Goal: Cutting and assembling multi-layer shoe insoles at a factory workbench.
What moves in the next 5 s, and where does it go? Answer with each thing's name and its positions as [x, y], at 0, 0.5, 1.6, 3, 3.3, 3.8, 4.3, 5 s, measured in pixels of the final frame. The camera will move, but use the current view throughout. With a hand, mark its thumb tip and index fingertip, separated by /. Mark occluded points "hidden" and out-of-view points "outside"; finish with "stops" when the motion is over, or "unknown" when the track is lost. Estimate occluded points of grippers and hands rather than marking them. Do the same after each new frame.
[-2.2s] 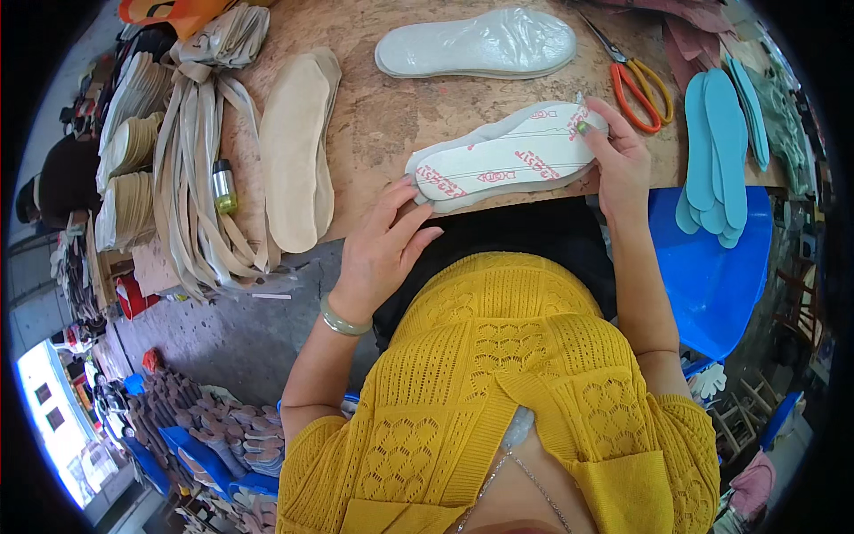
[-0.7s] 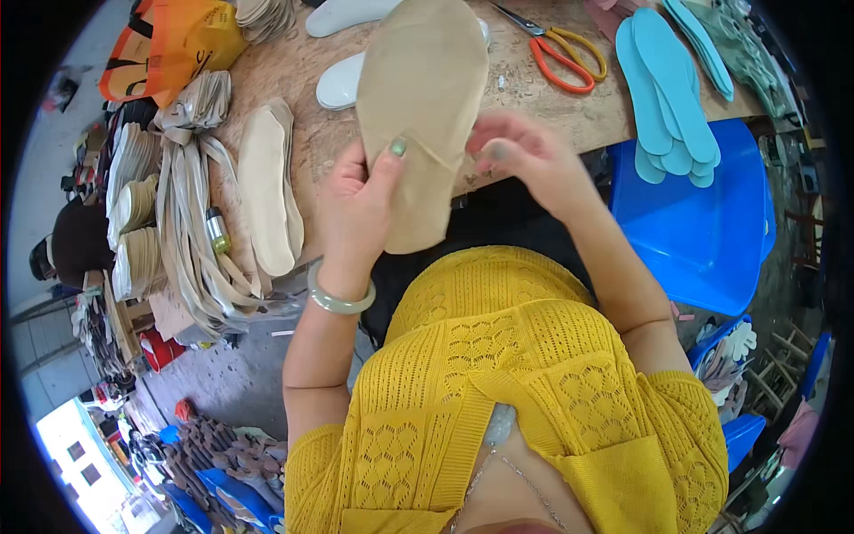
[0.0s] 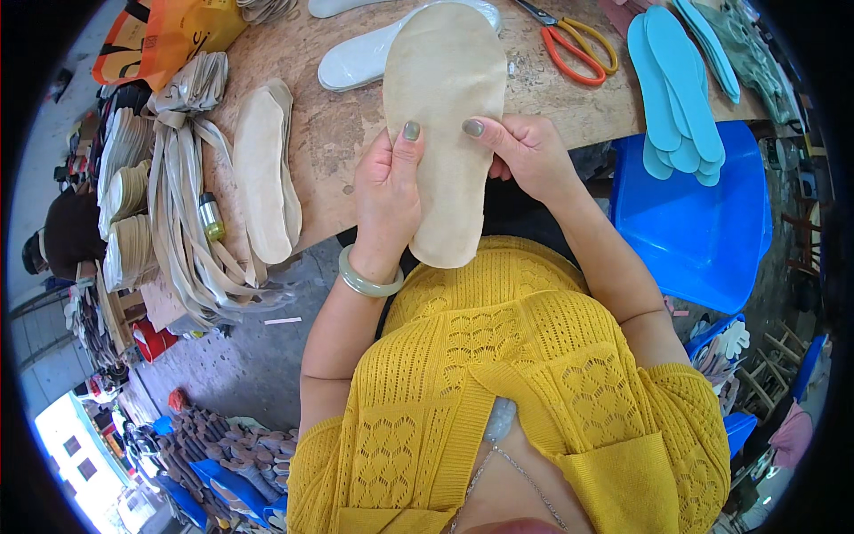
beige insole cover: [446, 133] [446, 139] [401, 153] [363, 184] [354, 187] [249, 191] [211, 177] [211, 177]
clear plastic film: [355, 60] [355, 60] [355, 60] [355, 60] [355, 60] [355, 60] [417, 41] [415, 45]
left hand: [411, 126]/[434, 123] [405, 126]/[432, 133] [410, 73]/[408, 82] [405, 65]/[419, 77] [364, 74]/[402, 92] [237, 163]/[221, 152] [329, 113]/[307, 79] [419, 9]/[423, 15]
right hand: [469, 125]/[472, 154] [468, 116]/[456, 121] [448, 68]/[452, 59] [426, 41]/[421, 65] [423, 45]/[414, 62] [429, 74]/[418, 64] [451, 10]/outside [440, 9]/[436, 6]

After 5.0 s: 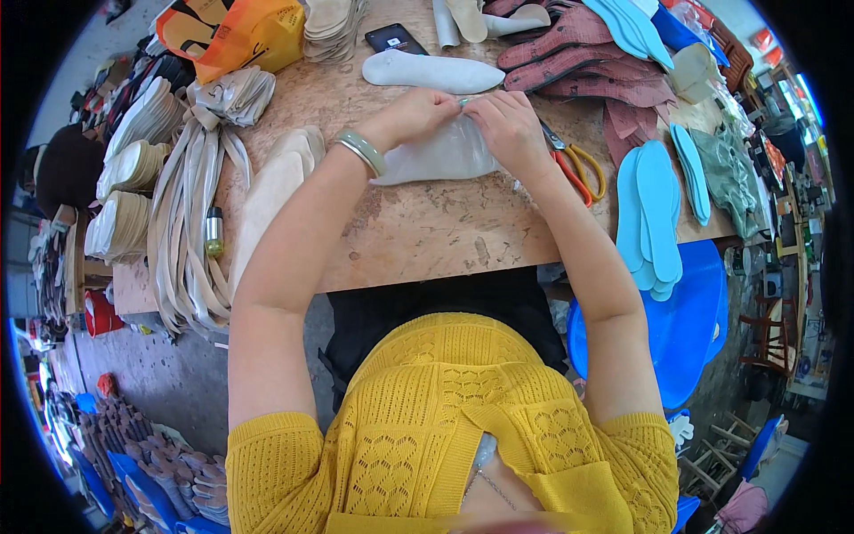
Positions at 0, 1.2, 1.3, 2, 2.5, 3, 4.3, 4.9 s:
beige insole cover: [434, 160] [422, 140] [433, 155] [451, 232] [422, 211] [380, 219] [391, 211] [465, 227]
beige insole cover: hidden hidden hidden hidden hidden [458, 195] [450, 141] [450, 141]
left hand: [455, 107]/[455, 112] [401, 97]/[408, 99] [424, 118]/[428, 121] [465, 221]/[466, 194] [494, 254]/[486, 222] [455, 210]/[463, 214] [434, 249]/[430, 232] [420, 294]/[429, 250]
right hand: [474, 116]/[472, 112] [559, 290]/[555, 275] [561, 288]/[558, 271] [507, 211]/[503, 194] [504, 186]/[497, 187] [463, 232]/[466, 192] [543, 145]/[550, 118] [482, 268]/[485, 235]

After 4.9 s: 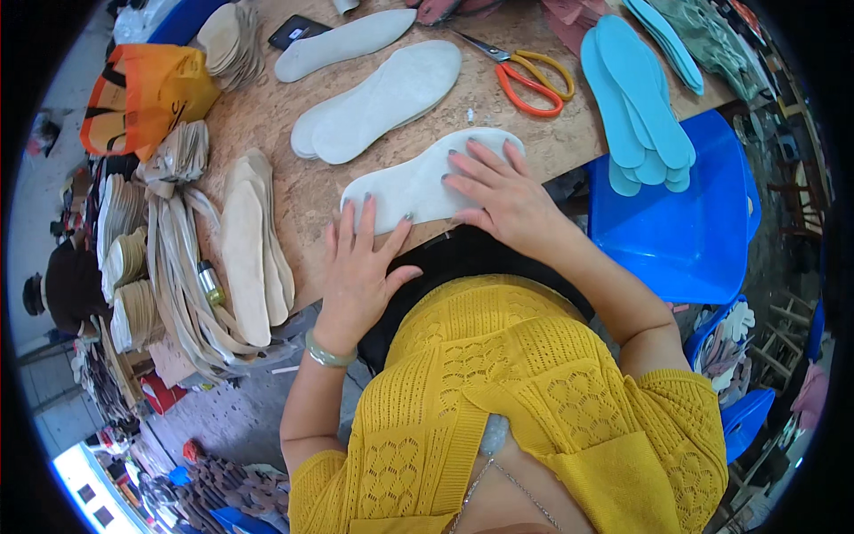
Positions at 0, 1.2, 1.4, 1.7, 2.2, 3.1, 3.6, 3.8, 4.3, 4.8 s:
beige insole cover: [427, 180] [427, 180] [427, 180] [427, 180] [427, 180] [427, 180] [427, 180] [427, 180] [446, 196] [412, 206]
blue foam insole with printed backing: [645, 91] [629, 65] [628, 68] outside [425, 176] [431, 173] [437, 173] [440, 177] [446, 179] hidden
left hand: [411, 265]/[403, 218] [409, 269]/[385, 230] [416, 269]/[392, 231] [406, 269]/[383, 235] [387, 272]/[366, 249] [428, 219]/[408, 174] [425, 221]/[408, 175] [438, 231]/[421, 181] [416, 234]/[411, 201] [391, 163]/[388, 158]
right hand: [465, 216]/[453, 181] [616, 67]/[630, 71] [631, 56]/[638, 60] [707, 14]/[715, 1] [476, 166]/[510, 98] [465, 180]/[500, 115] [486, 157]/[508, 92] [484, 158]/[497, 95] [506, 143]/[514, 98] [428, 140]/[413, 136]

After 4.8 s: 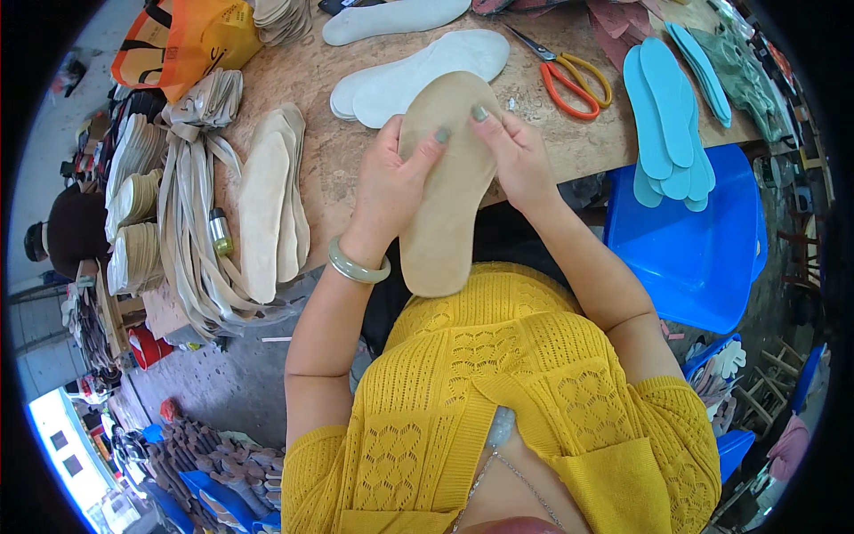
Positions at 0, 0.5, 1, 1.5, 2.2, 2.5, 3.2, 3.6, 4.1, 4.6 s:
beige insole cover: [447, 180] [446, 166] [452, 184] [453, 194] [447, 194] [445, 184] [445, 194] [442, 184] [443, 189] [423, 186]
blue foam insole with printed backing: hidden hidden hidden hidden hidden [446, 76] [423, 104] [415, 112] [405, 121] hidden
left hand: [436, 133]/[432, 129] [448, 153]/[443, 133] [449, 157]/[450, 145] [441, 164]/[445, 150] [405, 128]/[417, 150] [439, 161]/[446, 152] [435, 161]/[432, 144] [431, 166]/[430, 145] [419, 168]/[421, 149] [388, 133]/[401, 135]
right hand: [475, 118]/[460, 112] [473, 87]/[465, 69] [469, 120]/[466, 101] [449, 120]/[456, 101] [453, 101]/[453, 81] [462, 90]/[460, 78] [446, 144]/[446, 118] [439, 142]/[439, 122] [431, 122]/[435, 103] [428, 116]/[430, 84]

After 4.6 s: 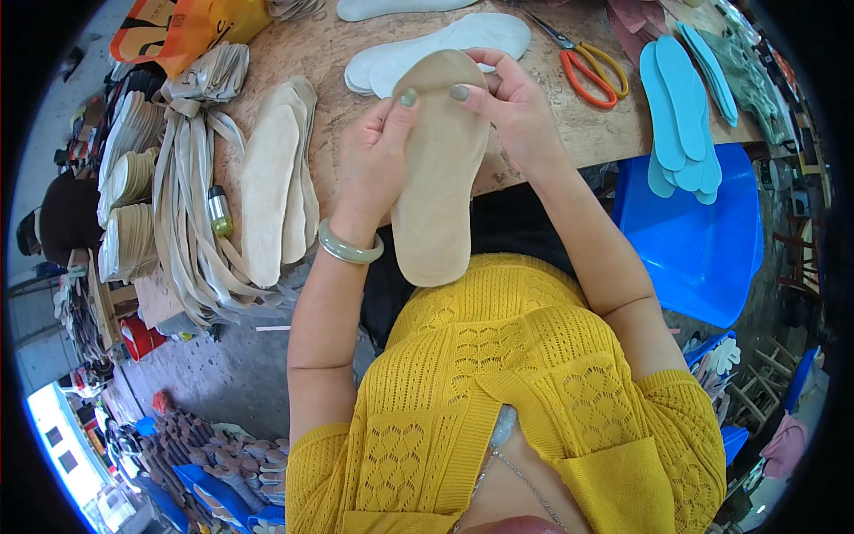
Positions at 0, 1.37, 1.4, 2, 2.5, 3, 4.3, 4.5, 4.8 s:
beige insole cover: [438, 167] [437, 109] [438, 112] [421, 90] [270, 190] [282, 177] [274, 176] stops
beige insole cover: [420, 51] [420, 51] [420, 51] [420, 51] [420, 51] [420, 51] [439, 58] [444, 52] [449, 69]
left hand: [411, 107]/[423, 110] [414, 99]/[430, 116] [409, 98]/[431, 113] [356, 83]/[384, 98] [250, 191]/[239, 186] [252, 188]/[234, 168] [410, 170]/[397, 151] [410, 164]/[398, 147] [410, 131]/[412, 123]
right hand: [455, 92]/[457, 61] [458, 129]/[444, 135] [460, 127]/[443, 134] [428, 202]/[431, 218] [416, 213]/[408, 212] [454, 132]/[447, 125] [431, 98]/[408, 74] [429, 92]/[410, 69] [427, 128]/[412, 101]

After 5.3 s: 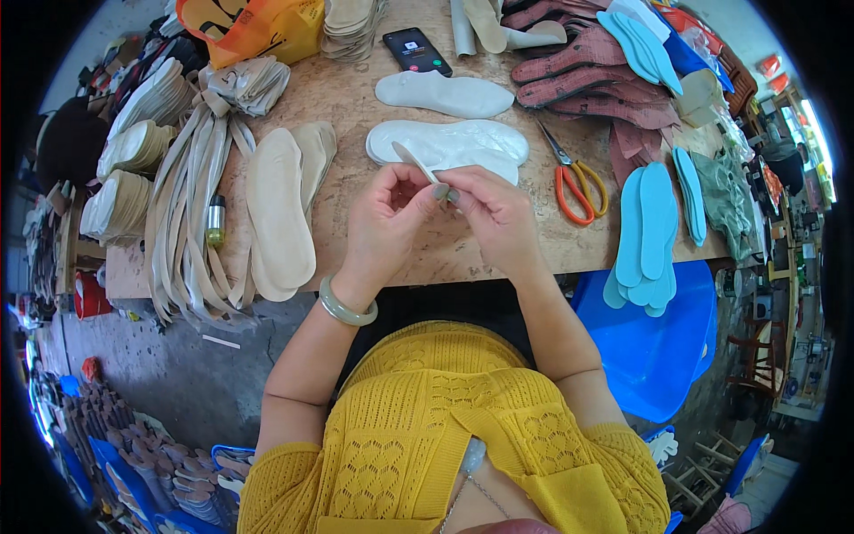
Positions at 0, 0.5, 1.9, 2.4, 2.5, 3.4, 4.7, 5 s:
beige insole cover: [460, 168] [462, 175] [457, 176] [460, 176] [460, 176] [467, 175] [483, 145] [615, 126]
beige insole cover: [414, 162] [415, 167] [411, 164] [417, 166] [417, 166] [414, 167] [446, 141] [461, 117]
left hand: [436, 190]/[430, 184] [433, 196]/[433, 191] [425, 194]/[424, 191] [429, 195]/[424, 193] [429, 195]/[424, 193] [428, 198]/[423, 197] [424, 153]/[434, 150] [387, 116]/[393, 113]
right hand: [453, 194]/[444, 176] [453, 193]/[443, 179] [447, 195]/[440, 181] [451, 195]/[441, 185] [451, 196]/[442, 185] [444, 197]/[444, 186] [508, 142]/[494, 129] [678, 151]/[670, 132]

